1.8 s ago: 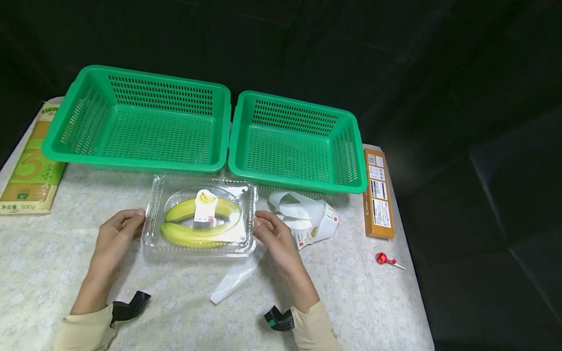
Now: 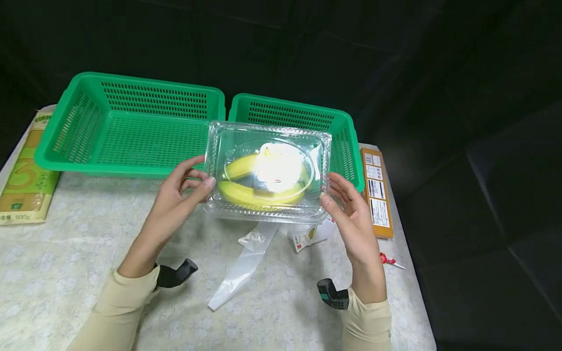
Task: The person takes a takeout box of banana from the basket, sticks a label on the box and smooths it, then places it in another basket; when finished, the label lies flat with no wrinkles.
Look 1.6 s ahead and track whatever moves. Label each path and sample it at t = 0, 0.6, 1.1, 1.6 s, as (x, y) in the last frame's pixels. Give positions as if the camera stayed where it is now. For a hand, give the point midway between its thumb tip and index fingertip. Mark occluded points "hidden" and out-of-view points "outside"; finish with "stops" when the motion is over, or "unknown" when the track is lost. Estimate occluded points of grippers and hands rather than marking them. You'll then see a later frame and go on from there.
clear plastic takeout box of bananas: (267, 173) (289, 146) stops
left hand: (224, 169) (259, 141) (268, 146) (273, 145)
right hand: (334, 184) (343, 149) (337, 153) (335, 153)

